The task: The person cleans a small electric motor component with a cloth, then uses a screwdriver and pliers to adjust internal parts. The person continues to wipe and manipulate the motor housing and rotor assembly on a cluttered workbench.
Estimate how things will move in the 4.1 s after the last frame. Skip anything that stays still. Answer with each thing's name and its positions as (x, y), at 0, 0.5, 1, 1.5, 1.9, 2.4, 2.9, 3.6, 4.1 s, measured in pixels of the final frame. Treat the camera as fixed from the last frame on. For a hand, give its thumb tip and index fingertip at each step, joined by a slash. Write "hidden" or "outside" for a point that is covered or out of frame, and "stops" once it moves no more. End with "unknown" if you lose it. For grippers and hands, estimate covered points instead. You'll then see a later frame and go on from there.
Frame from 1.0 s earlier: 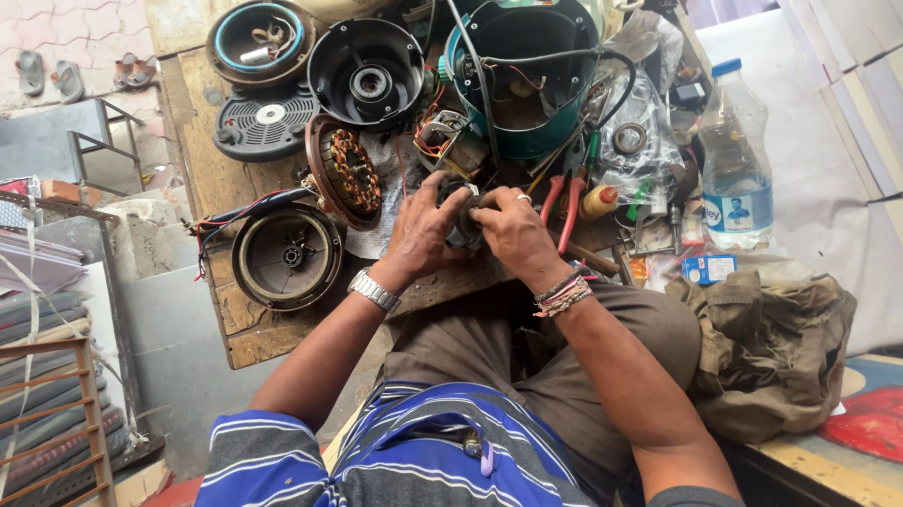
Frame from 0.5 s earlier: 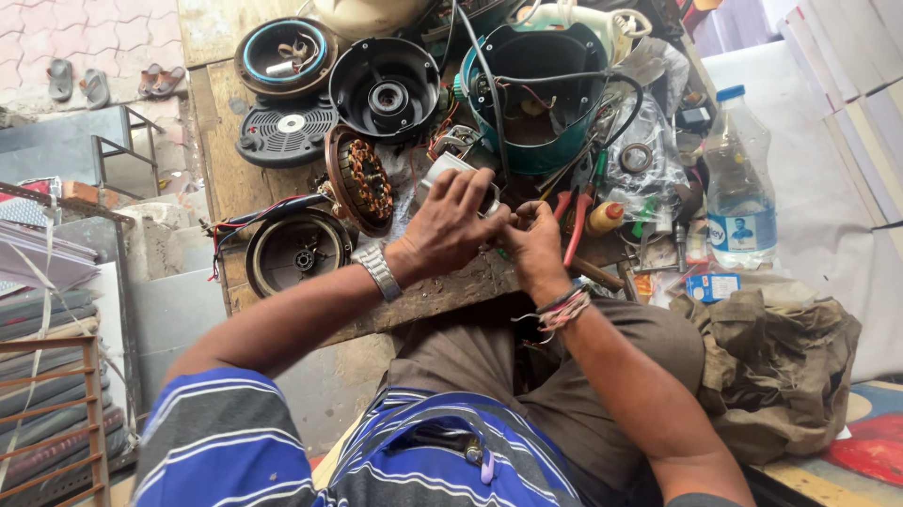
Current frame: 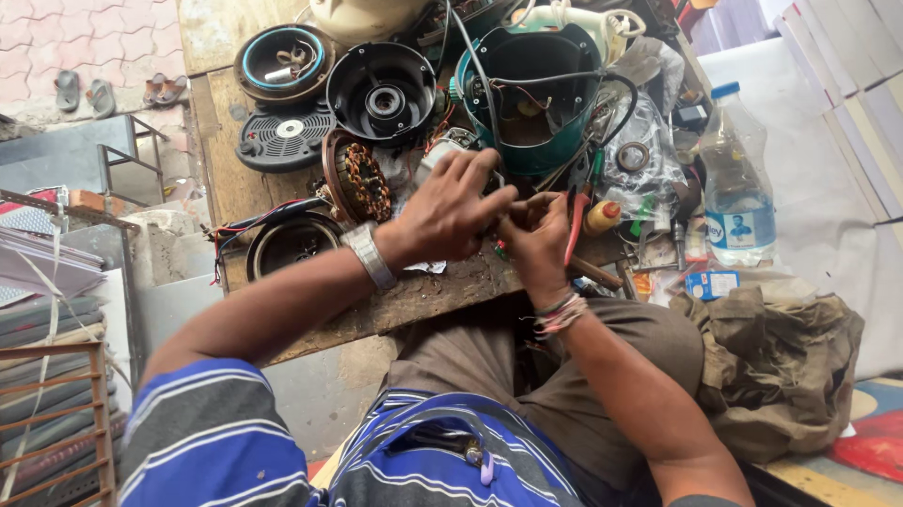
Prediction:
round metal motor housing: (457, 172) (464, 204) (460, 183) (472, 198) (482, 207) (457, 206) (373, 172) (463, 218) (465, 225)
small dirty cloth rag: (514, 213) (502, 227) (528, 214) (511, 195) (492, 212) (525, 201) hidden hidden hidden
left hand: (483, 229)/(510, 189) (481, 236)/(509, 158) (477, 211)/(421, 153) (486, 227)/(432, 148) (501, 229)/(455, 164) (476, 229)/(406, 159) (402, 201)/(293, 132) (473, 257)/(422, 190) (417, 213)/(399, 161)
right hand: (499, 219)/(524, 206) (500, 220)/(523, 207) (541, 204)/(556, 192) (522, 203)/(528, 183) (498, 223)/(498, 207) (540, 203)/(550, 190) (477, 237)/(471, 207) (537, 216)/(535, 198) (523, 225)/(497, 205)

